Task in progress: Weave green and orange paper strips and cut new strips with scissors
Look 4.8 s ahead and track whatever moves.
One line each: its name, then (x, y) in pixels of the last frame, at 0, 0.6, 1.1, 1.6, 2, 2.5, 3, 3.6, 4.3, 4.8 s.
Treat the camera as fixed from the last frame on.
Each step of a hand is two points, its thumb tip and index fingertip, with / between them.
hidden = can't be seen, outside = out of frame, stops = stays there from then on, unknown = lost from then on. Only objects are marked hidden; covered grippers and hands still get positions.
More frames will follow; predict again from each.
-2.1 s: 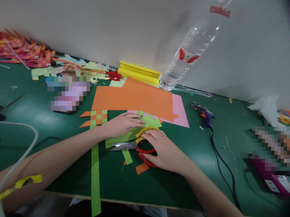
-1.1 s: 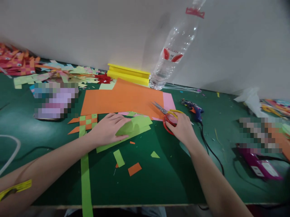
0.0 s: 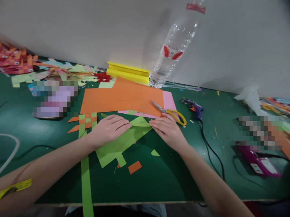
short green paper strip: (140, 124) (142, 124) (133, 123) (141, 126) (145, 125) (147, 118) (148, 117) (149, 116) stops
left hand: (124, 126)/(131, 126) (127, 134)/(136, 135) (132, 150)/(140, 151) (125, 122)/(130, 116) (125, 123)/(131, 123) (127, 126)/(128, 114) (126, 125)/(123, 120) (126, 124)/(122, 122) (126, 124)/(127, 120) (126, 125)/(128, 120)
right hand: (155, 128)/(149, 127) (158, 124)/(158, 128) (157, 123)/(157, 125) (166, 121)/(161, 121) (168, 120)/(167, 124) (173, 117)/(172, 120) (174, 117)/(173, 118) stops

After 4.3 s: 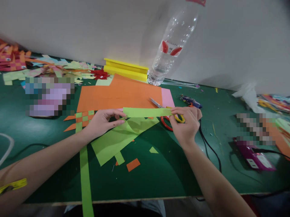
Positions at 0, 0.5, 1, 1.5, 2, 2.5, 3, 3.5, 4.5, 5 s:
short green paper strip: (147, 112) (148, 112) (147, 113) (147, 117) (156, 112) (138, 111) (110, 114) (110, 116) (103, 106) (100, 108)
green paper sheet: (120, 138) (120, 138) (120, 138) (126, 136) (132, 128) (130, 128) (124, 134) (126, 132) stops
left hand: (124, 122)/(125, 118) (124, 122)/(126, 118) (122, 119)/(125, 109) (128, 150)/(127, 144) (127, 140)/(128, 139) (127, 140)/(132, 138) (127, 128)/(128, 118) (125, 127)/(129, 117) (120, 115)/(125, 113) (125, 119)/(126, 116)
right hand: (173, 114)/(172, 115) (173, 114)/(172, 114) (172, 114)/(172, 114) (172, 112)/(171, 112) (172, 111)/(172, 108) (157, 114)/(155, 112) (135, 116)/(133, 114) (134, 123)/(134, 122) (134, 123)/(133, 119) (133, 122)/(132, 119)

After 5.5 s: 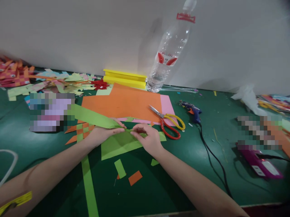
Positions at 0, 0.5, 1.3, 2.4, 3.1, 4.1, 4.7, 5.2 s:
short green paper strip: (98, 119) (100, 121) (100, 118) (97, 122) (97, 120) (97, 123) (95, 125) (95, 125)
left hand: (125, 129)/(123, 128) (125, 132)/(125, 128) (125, 131)/(122, 134) (123, 130)/(122, 136) (124, 131)/(122, 136) (125, 135)/(123, 136) stops
right hand: (132, 133)/(133, 130) (133, 134)/(133, 132) (132, 136)/(131, 135) (133, 134)/(132, 137) (134, 134)/(131, 136) (130, 139)/(131, 143) (130, 138)/(130, 141) (130, 138)/(129, 141)

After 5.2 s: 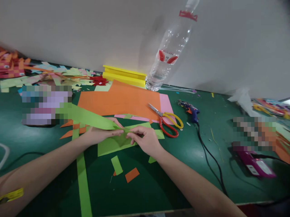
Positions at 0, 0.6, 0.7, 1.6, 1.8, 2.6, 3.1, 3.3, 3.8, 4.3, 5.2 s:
short green paper strip: (92, 119) (93, 119) (93, 119) (116, 118) (119, 118) (141, 128) (149, 127) (153, 128) (155, 129) (157, 127) (159, 127)
left hand: (124, 131)/(121, 132) (124, 131)/(121, 132) (124, 130)/(120, 132) (114, 117)/(105, 128) (115, 118)/(104, 129) (123, 132)/(121, 119) (122, 130)/(120, 129) (124, 134)/(123, 134) (126, 138)/(124, 136) (124, 132)/(124, 130) (126, 134)/(121, 140)
right hand: (129, 135)/(127, 137) (129, 135)/(127, 138) (129, 135)/(128, 137) (143, 124)/(146, 126) (147, 121)/(150, 124) (136, 130)/(135, 125) (138, 127)/(140, 116) (132, 134)/(133, 124) (127, 143)/(128, 131) (131, 133)/(131, 130) (130, 135)/(131, 136)

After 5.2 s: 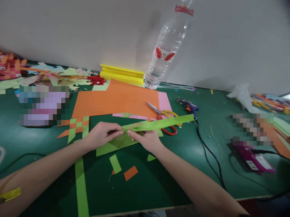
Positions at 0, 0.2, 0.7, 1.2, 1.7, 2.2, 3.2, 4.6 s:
short green paper strip: (157, 125) (157, 125) (159, 126) (159, 126) (159, 124) (160, 125) (152, 119) (153, 115)

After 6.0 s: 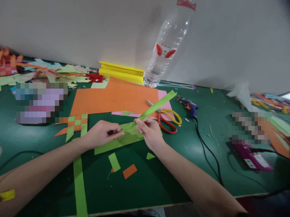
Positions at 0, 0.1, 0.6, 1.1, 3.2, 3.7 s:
short green paper strip: (150, 112) (151, 111) (145, 114) (144, 117) (127, 110) (125, 120)
left hand: (124, 134)/(112, 138) (123, 134)/(112, 138) (123, 136)/(112, 140) (125, 143)/(116, 145) (94, 107)/(98, 110) (110, 122)/(113, 117)
right hand: (136, 120)/(140, 127) (137, 120)/(140, 127) (142, 116)/(146, 125) (144, 114)/(147, 121) (153, 106)/(155, 115) (151, 112)/(152, 114)

